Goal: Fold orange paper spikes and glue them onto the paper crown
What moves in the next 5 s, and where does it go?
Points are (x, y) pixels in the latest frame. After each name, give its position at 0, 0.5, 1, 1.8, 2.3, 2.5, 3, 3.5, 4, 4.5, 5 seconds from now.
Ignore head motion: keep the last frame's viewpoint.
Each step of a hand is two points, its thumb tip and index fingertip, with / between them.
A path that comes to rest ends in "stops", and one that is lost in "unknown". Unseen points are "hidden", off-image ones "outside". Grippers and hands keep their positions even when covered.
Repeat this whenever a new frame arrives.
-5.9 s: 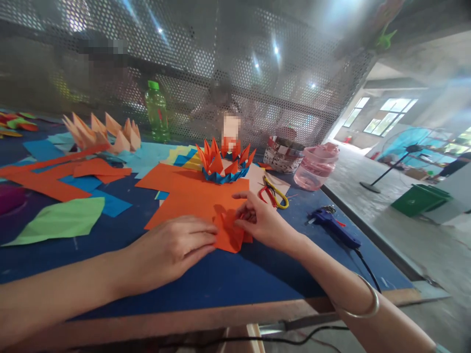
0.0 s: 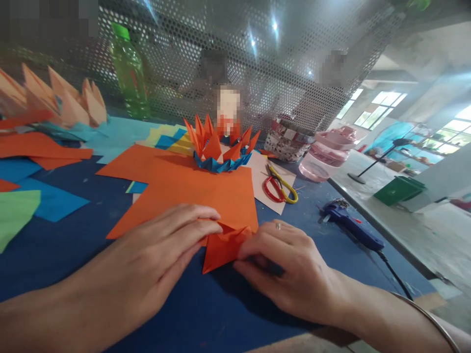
small folded orange paper: (225, 245) (223, 249) (222, 246) (214, 242) (214, 247) (209, 246) (217, 243) (220, 245) (223, 244) (213, 246) (216, 248)
left hand: (197, 246)/(224, 230) (201, 252)/(226, 231) (202, 257)/(225, 232) (208, 244)/(220, 229) (213, 243)/(219, 229) (215, 256)/(220, 239) (203, 267)/(216, 269) (202, 268)/(223, 259) (207, 260)/(225, 255) (210, 254)/(221, 241) (207, 264)/(212, 271)
right hand: (241, 261)/(240, 263) (250, 251)/(233, 250) (246, 250)/(235, 251) (233, 273)/(230, 259) (238, 260)/(229, 263) (240, 258)/(233, 262) (244, 263)/(221, 258) (236, 267)/(228, 267) (235, 258)/(234, 262) (236, 257)/(239, 265) (237, 257)/(239, 265)

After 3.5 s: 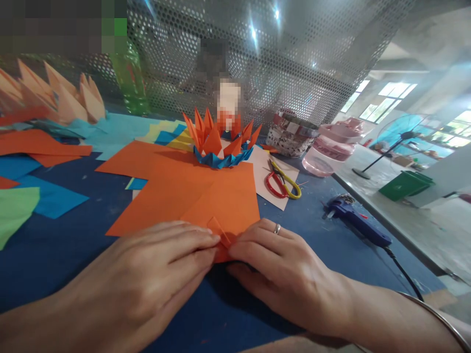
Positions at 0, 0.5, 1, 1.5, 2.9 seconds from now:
left hand: (202, 265)/(224, 256) (207, 257)/(225, 251) (210, 250)/(221, 237) (207, 261)/(213, 268) (215, 241)/(209, 247)
right hand: (237, 264)/(229, 264) (236, 255)/(236, 258) (237, 254)/(240, 262) (238, 254)/(240, 262) (237, 252)/(243, 254)

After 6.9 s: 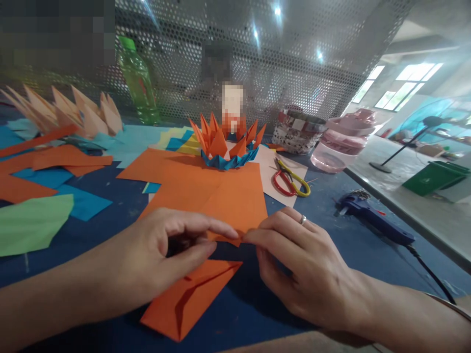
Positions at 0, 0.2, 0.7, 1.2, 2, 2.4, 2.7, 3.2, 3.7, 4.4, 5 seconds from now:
small folded orange paper: (191, 296) (199, 276) (229, 272) (239, 244) (233, 242) (231, 247) (230, 260) (228, 291) (226, 260) (230, 255) (233, 252)
right hand: (262, 250)/(244, 242) (260, 251)/(247, 242) (254, 289)/(240, 290) (261, 249)/(249, 258) (253, 236)/(249, 234) (249, 241)/(243, 230) (244, 252)/(236, 235) (246, 268)/(246, 276) (249, 252)/(253, 262) (239, 280)/(244, 259) (263, 250)/(253, 261)

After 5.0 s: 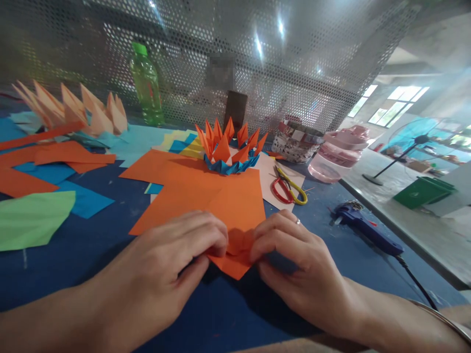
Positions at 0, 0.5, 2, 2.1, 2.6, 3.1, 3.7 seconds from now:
left hand: (208, 248)/(225, 257) (216, 261)/(235, 271) (231, 252)/(228, 269) (229, 253)/(225, 269) (229, 252)/(222, 266) (230, 253)/(236, 264) (209, 288)/(233, 280)
right hand: (263, 254)/(254, 264) (255, 255)/(244, 266) (249, 258)/(253, 263) (249, 257)/(253, 262) (248, 256)/(253, 259) (255, 254)/(252, 244) (252, 254)/(244, 244)

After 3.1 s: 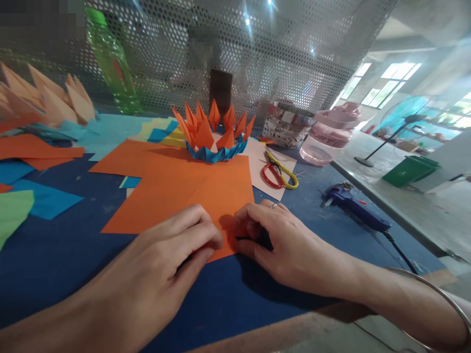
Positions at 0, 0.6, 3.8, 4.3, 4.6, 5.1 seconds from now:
small folded orange paper: (227, 240) (221, 241) (232, 255) (233, 257) (233, 258) (239, 251)
left hand: (213, 244)/(220, 255) (189, 283)/(218, 271) (221, 325)/(242, 289) unknown
right hand: (242, 243)/(238, 233) (237, 243)/(229, 234) (238, 260)/(243, 249) (245, 248)/(242, 246) (245, 246)/(243, 246) (248, 215)/(243, 220)

